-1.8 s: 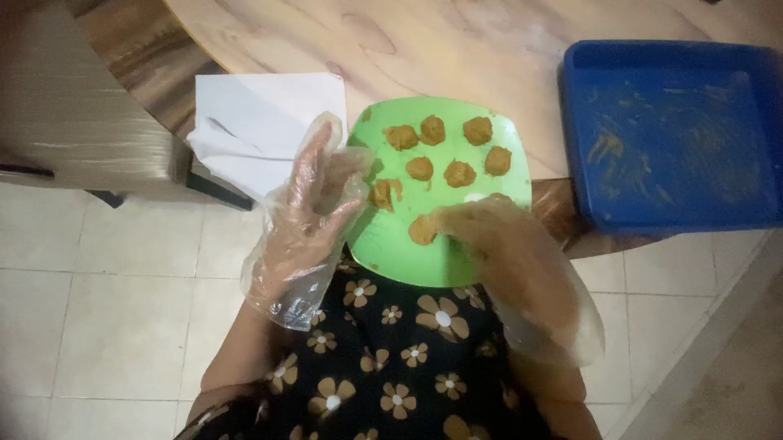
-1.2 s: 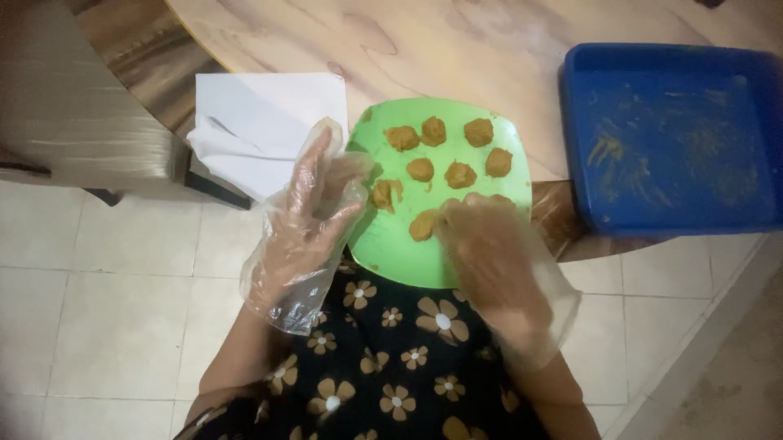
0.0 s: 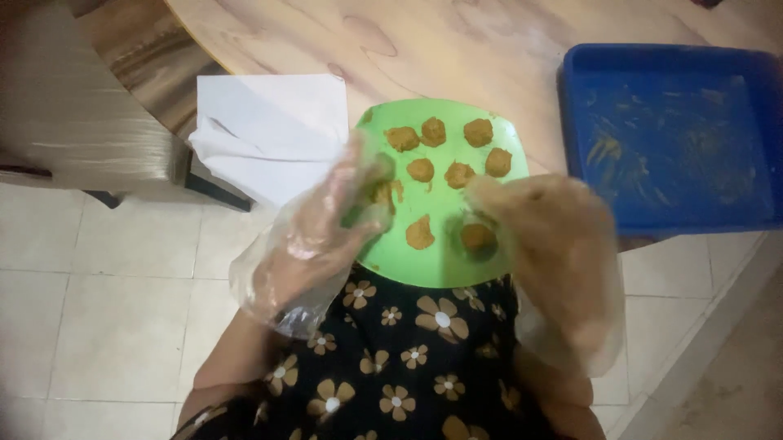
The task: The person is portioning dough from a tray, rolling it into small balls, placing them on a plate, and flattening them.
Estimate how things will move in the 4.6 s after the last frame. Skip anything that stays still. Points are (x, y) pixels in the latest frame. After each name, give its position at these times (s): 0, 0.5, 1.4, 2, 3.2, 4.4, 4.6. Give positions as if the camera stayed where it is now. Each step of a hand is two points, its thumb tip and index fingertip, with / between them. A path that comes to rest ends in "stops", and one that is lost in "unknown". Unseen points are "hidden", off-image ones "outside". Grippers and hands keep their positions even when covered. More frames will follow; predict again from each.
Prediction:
left hand: (382, 193)/(374, 155) (416, 171)/(433, 184) (378, 210)/(338, 126) (380, 207)/(353, 132) (371, 202)/(331, 162) (370, 205)/(340, 136) (373, 207)/(346, 129)
right hand: (458, 195)/(498, 238) (553, 179)/(545, 231) (508, 159)/(500, 160) (515, 168)/(501, 162) (425, 154)/(442, 192) (440, 158)/(400, 178) (418, 149)/(435, 185)

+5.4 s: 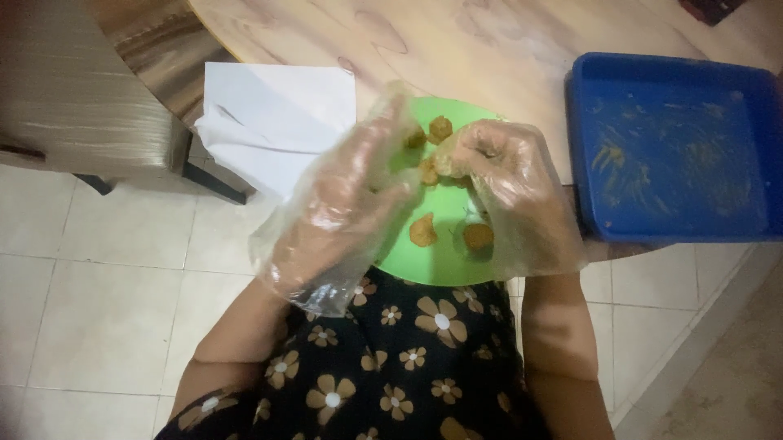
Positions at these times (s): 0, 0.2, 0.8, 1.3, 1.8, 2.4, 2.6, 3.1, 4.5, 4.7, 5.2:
left hand: (414, 172)/(402, 78) (389, 178)/(339, 107) (377, 186)/(341, 109) (381, 176)/(353, 104) (432, 152)/(438, 159) (443, 182)/(436, 101) (441, 182)/(450, 122) (447, 182)/(464, 177) (410, 183)/(455, 114) (396, 174)/(439, 135) (386, 128)/(389, 53)
right hand: (442, 154)/(429, 180) (436, 151)/(441, 179) (463, 158)/(438, 167) (467, 158)/(461, 179) (471, 161)/(453, 181) (457, 170)/(458, 120) (463, 167)/(470, 105) (452, 177)/(476, 93) (478, 175)/(443, 130) (483, 176)/(461, 164) (486, 155)/(461, 157)

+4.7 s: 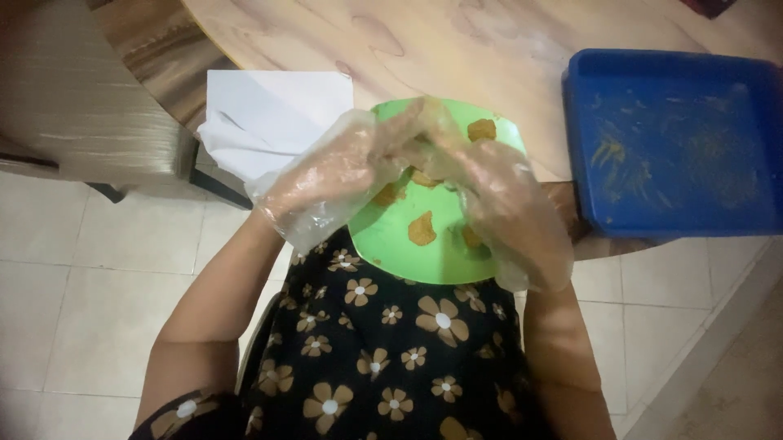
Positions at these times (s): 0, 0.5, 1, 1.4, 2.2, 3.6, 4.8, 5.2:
left hand: (388, 174)/(431, 135) (379, 129)/(379, 56) (338, 154)/(310, 109) (357, 168)/(336, 127) (373, 172)/(355, 136) (368, 173)/(346, 137) (401, 187)/(364, 124) (399, 174)/(386, 126)
right hand: (479, 175)/(457, 163) (478, 153)/(453, 156) (431, 179)/(423, 171) (493, 186)/(483, 168) (438, 212)/(437, 232) (393, 182)/(401, 207) (477, 174)/(450, 169) (523, 162)/(509, 155)

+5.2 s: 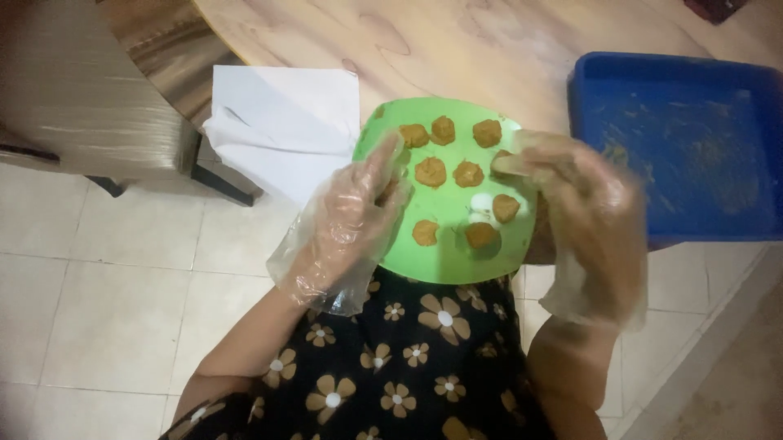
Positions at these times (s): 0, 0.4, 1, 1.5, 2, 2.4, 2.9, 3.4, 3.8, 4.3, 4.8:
brown dough ball: (431, 172) (431, 172) (423, 173) (416, 175) (427, 174) (427, 174) (427, 174) (423, 170) (419, 176) (421, 187) (427, 179)
left hand: (404, 175)/(394, 127) (398, 183)/(383, 161) (345, 182)/(349, 150) (344, 181)/(350, 148) (348, 182)/(355, 148) (354, 182)/(357, 151) (351, 183)/(358, 153) (352, 184)/(360, 152) (375, 183)/(370, 163) (385, 174)/(375, 169) (384, 176)/(372, 169)
right hand: (529, 165)/(515, 158) (438, 178)/(431, 155) (442, 174)/(430, 159) (470, 175)/(442, 156) (438, 162)/(436, 183) (490, 210)/(483, 237) (483, 220)/(491, 261) (437, 187)/(413, 171) (444, 174)/(414, 174) (434, 186)/(437, 207) (447, 184)/(437, 174)

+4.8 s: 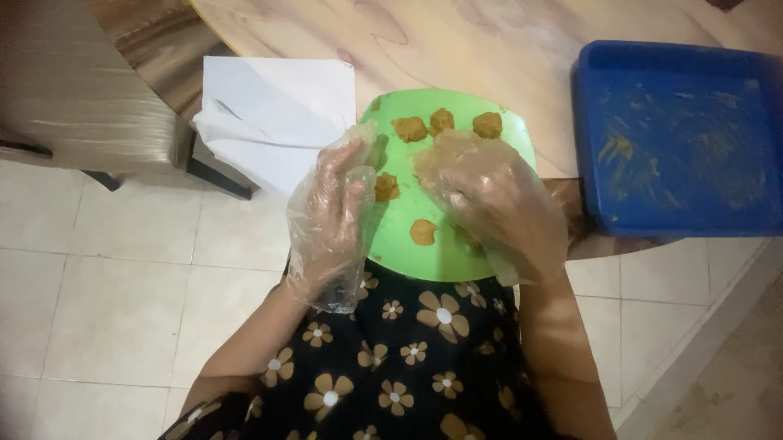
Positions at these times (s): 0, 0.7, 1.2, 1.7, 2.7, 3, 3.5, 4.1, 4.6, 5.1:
brown dough ball: (410, 128) (410, 128) (410, 128) (410, 128) (410, 128) (407, 123) (401, 128) (394, 132) (400, 145) (398, 144)
left hand: (381, 171)/(368, 164) (484, 263)/(470, 239) (467, 296)/(474, 296) (365, 202)/(372, 215) (356, 169)/(365, 178) (356, 166)/(360, 176) (365, 163)/(365, 182) (362, 169)/(360, 175) (356, 167)/(358, 180) (355, 165)/(354, 182)
right hand: (447, 179)/(436, 169) (527, 129)/(557, 52) (423, 190)/(457, 77) (435, 160)/(432, 178) (470, 142)/(464, 129) (445, 134)/(407, 118) (408, 153)/(393, 151) (466, 180)/(412, 133) (395, 150)/(390, 157) (386, 145)/(417, 168)

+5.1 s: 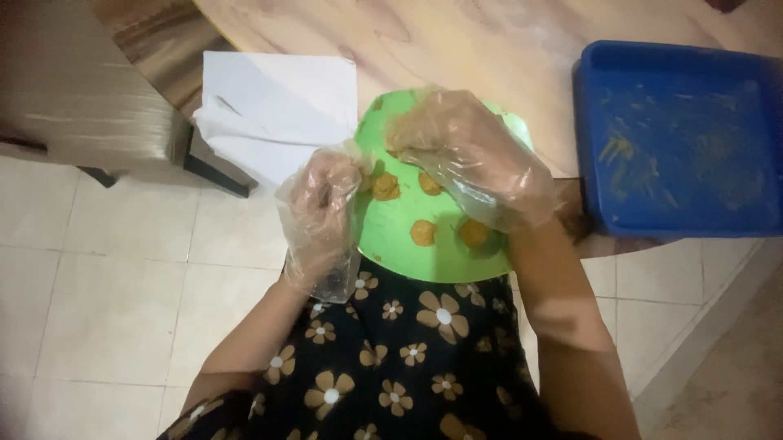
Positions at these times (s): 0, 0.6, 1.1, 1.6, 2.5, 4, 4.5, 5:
left hand: (358, 161)/(356, 178) (329, 152)/(320, 126) (323, 158)/(314, 127) (323, 157)/(315, 127) (327, 158)/(317, 130) (341, 160)/(347, 142) (347, 158)/(352, 145) (352, 159)/(355, 146)
right hand: (390, 140)/(422, 164) (379, 202)/(361, 191) (397, 195)/(371, 202) (403, 183)/(376, 196) (393, 195)/(368, 204) (589, 202)/(595, 237) (492, 203)/(488, 200) (503, 207)/(500, 206)

